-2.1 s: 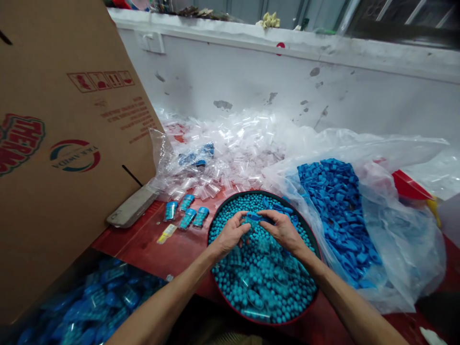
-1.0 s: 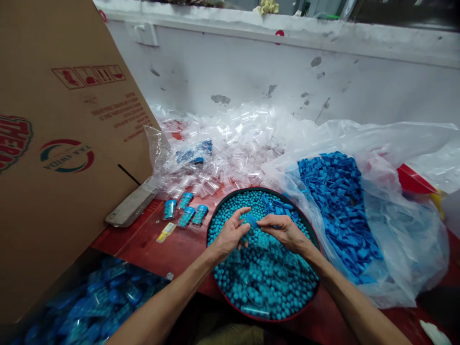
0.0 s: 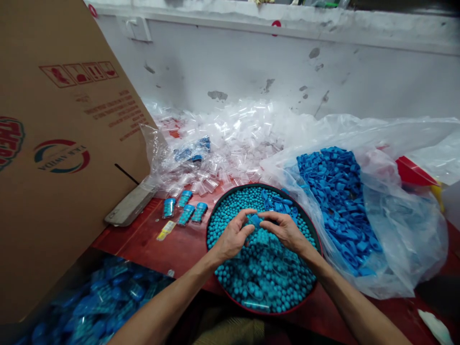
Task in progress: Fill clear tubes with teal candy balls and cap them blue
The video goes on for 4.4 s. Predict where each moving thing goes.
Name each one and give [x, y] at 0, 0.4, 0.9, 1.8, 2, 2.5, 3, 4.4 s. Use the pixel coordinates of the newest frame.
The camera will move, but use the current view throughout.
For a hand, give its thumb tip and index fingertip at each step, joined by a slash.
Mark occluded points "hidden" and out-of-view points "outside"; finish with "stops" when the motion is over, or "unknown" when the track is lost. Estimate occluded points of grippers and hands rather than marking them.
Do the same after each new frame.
clear tube of teal candy: [249, 227] [248, 231] [247, 224] [251, 231] [251, 234] [192, 204] [192, 199] [192, 199]
blue cap: [254, 220] [252, 225] [253, 216] [250, 221] [249, 222] [196, 201] [197, 196] [197, 196]
clear tube of teal candy: hidden hidden hidden hidden hidden hidden [259, 223] [234, 219]
left hand: [255, 226]/[258, 213] [254, 229]/[255, 222] [254, 224]/[250, 206] [257, 224]/[255, 219] [256, 223]/[254, 219] [204, 202]/[200, 190] [262, 229]/[264, 223] [242, 215]/[240, 211]
right hand: [260, 225]/[255, 217] [258, 231]/[254, 232] [258, 226]/[253, 213] [249, 248]/[249, 217] [247, 249]/[246, 216] [264, 246]/[258, 231] [264, 221]/[268, 230] [258, 203]/[260, 200]

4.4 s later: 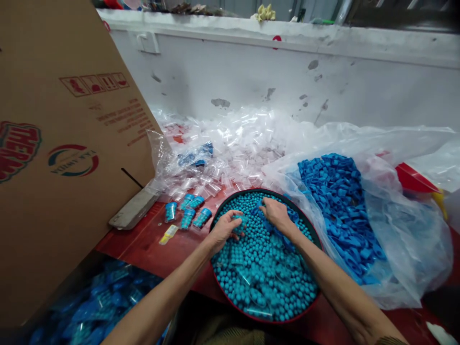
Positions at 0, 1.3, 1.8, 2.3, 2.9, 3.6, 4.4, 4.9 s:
clear tube of teal candy: [236, 223] [242, 224] [244, 225] [247, 227] [231, 210] [196, 209] stops
blue cap: [262, 208] [247, 218] [249, 220] [248, 216] [235, 205] [202, 208] stops
clear tube of teal candy: hidden hidden hidden hidden hidden hidden [251, 212] [234, 223]
left hand: [245, 219]/[243, 215] [249, 221]/[248, 212] [250, 220]/[250, 213] [253, 222]/[252, 210] [237, 210]/[234, 201] [263, 237]/[270, 230] [256, 212]/[256, 210] [242, 221]/[241, 218]
right hand: [260, 207]/[262, 205] [253, 220]/[247, 221] [260, 217]/[257, 201] [244, 244]/[248, 209] [255, 224]/[253, 200] [281, 241]/[273, 233] [258, 215]/[259, 215] [262, 212]/[270, 213]

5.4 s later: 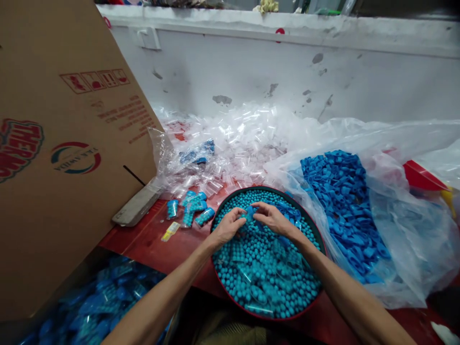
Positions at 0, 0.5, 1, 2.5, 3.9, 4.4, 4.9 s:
clear tube of teal candy: hidden hidden hidden hidden hidden [266, 215] [251, 224]
left hand: [248, 220]/[248, 215] [250, 220]/[249, 207] [254, 232]/[252, 210] [254, 226]/[253, 209] [267, 237]/[274, 230] [271, 221]/[269, 218] [260, 223]/[258, 219]
right hand: [254, 214]/[250, 208] [255, 216]/[248, 215] [256, 222]/[254, 231] [247, 245]/[250, 209] [281, 244]/[279, 242] [286, 210]/[280, 211] [282, 219]/[281, 221]

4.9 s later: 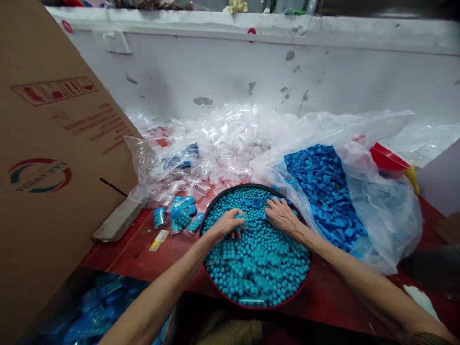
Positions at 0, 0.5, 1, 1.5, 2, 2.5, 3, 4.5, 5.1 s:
clear tube of teal candy: [239, 221] [242, 221] [242, 220] [241, 221] [243, 222] [242, 226] [182, 205] hidden hidden
blue cap: hidden [252, 204] [247, 215] [246, 217] [245, 213] [243, 216] [189, 201] hidden hidden
left hand: [247, 220]/[246, 216] [248, 218]/[249, 210] [250, 219]/[250, 209] [249, 222]/[248, 212] [249, 220]/[248, 207] [247, 220]/[245, 214] [189, 207]/[186, 197] [236, 219]/[235, 213] [238, 220]/[236, 213]
right hand: [269, 213]/[269, 215] [260, 206]/[253, 204] [253, 219]/[250, 221] [257, 213]/[254, 197] [242, 244]/[245, 206] [242, 237]/[240, 212] [231, 259]/[228, 243] [241, 214]/[235, 211] [241, 228]/[233, 219]

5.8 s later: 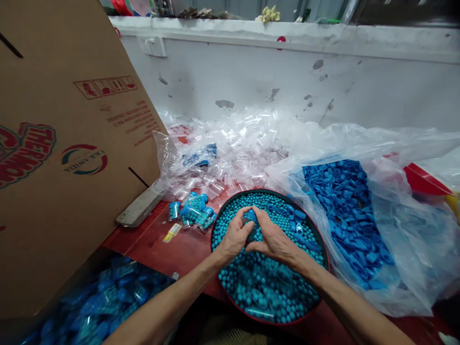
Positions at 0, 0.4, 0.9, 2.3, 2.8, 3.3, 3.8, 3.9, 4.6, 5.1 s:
clear tube of teal candy: hidden hidden hidden hidden [258, 220] [259, 227] [257, 232] [258, 231] [257, 227] [253, 229]
right hand: [248, 245]/[251, 208] [246, 241]/[250, 212] [229, 261]/[227, 239] [273, 221]/[269, 220] [262, 211]/[262, 213] [266, 220]/[262, 219] [268, 238]/[263, 236] [270, 235]/[265, 231] [267, 220]/[262, 213] [263, 225]/[256, 221]

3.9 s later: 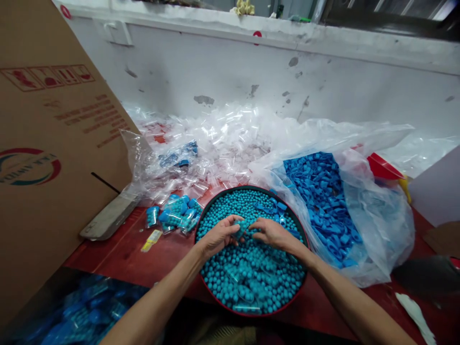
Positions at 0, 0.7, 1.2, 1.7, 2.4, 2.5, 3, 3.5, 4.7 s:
blue cap: hidden [246, 216] [241, 222] [244, 217] [243, 226] [242, 227] [242, 221] [241, 222] hidden
left hand: [241, 227]/[243, 222] [243, 225]/[243, 222] [242, 226]/[243, 219] [243, 228]/[242, 221] [246, 232]/[245, 221] [246, 231]/[244, 221] [246, 231]/[242, 212] [248, 227]/[245, 220] [238, 239]/[244, 232]
right hand: [254, 232]/[250, 228] [250, 217]/[245, 211] [247, 223]/[239, 219] [248, 224]/[242, 215] [250, 230]/[242, 229] [250, 234]/[241, 230] [248, 228]/[243, 214] [241, 246]/[241, 215] [255, 250]/[252, 252]

